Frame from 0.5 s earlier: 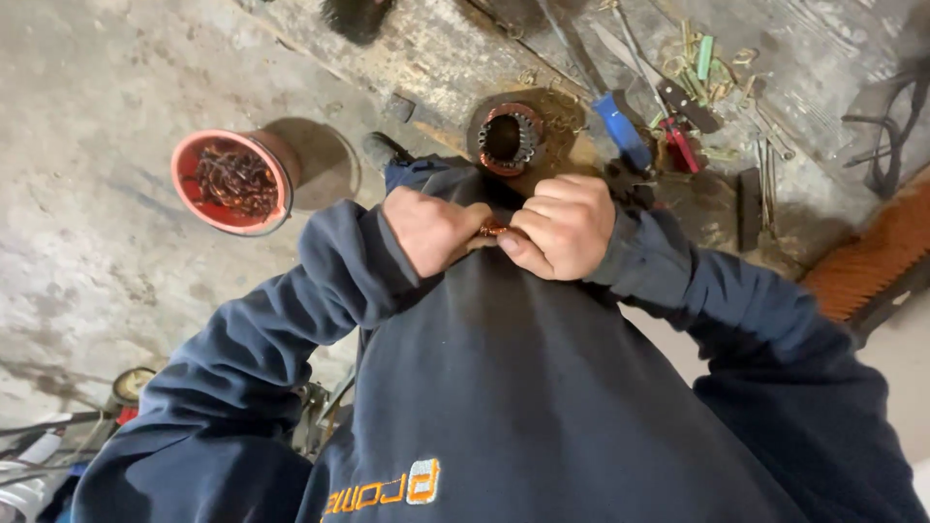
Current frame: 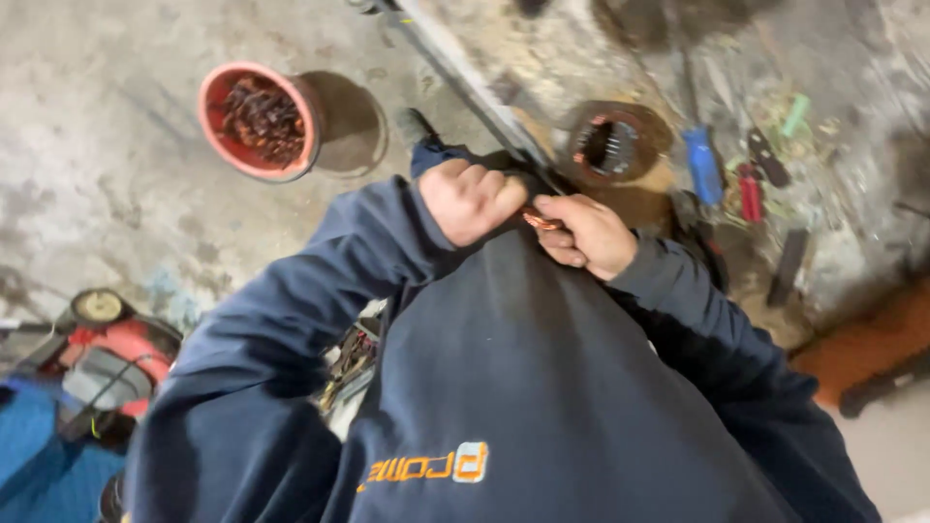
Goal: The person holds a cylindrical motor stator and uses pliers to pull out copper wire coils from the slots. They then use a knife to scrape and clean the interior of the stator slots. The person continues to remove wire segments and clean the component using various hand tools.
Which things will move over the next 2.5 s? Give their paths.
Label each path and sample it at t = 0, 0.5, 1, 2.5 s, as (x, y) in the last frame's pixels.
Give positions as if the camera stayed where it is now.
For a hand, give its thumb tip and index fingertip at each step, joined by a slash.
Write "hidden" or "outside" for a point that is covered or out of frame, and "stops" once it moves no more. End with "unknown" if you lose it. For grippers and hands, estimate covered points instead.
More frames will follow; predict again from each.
small copper wire bundle: (536, 221) (316, 180) hidden hidden
cylindrical motor stator: (606, 145) (606, 145) (606, 145) (632, 176)
left hand: (502, 202)/(502, 190) (320, 189)/(319, 192) (367, 176)/(361, 170) (545, 186)/(565, 116)
right hand: (545, 199)/(554, 233) (547, 216)/(539, 236) (539, 228)/(534, 233) (548, 188)/(599, 122)

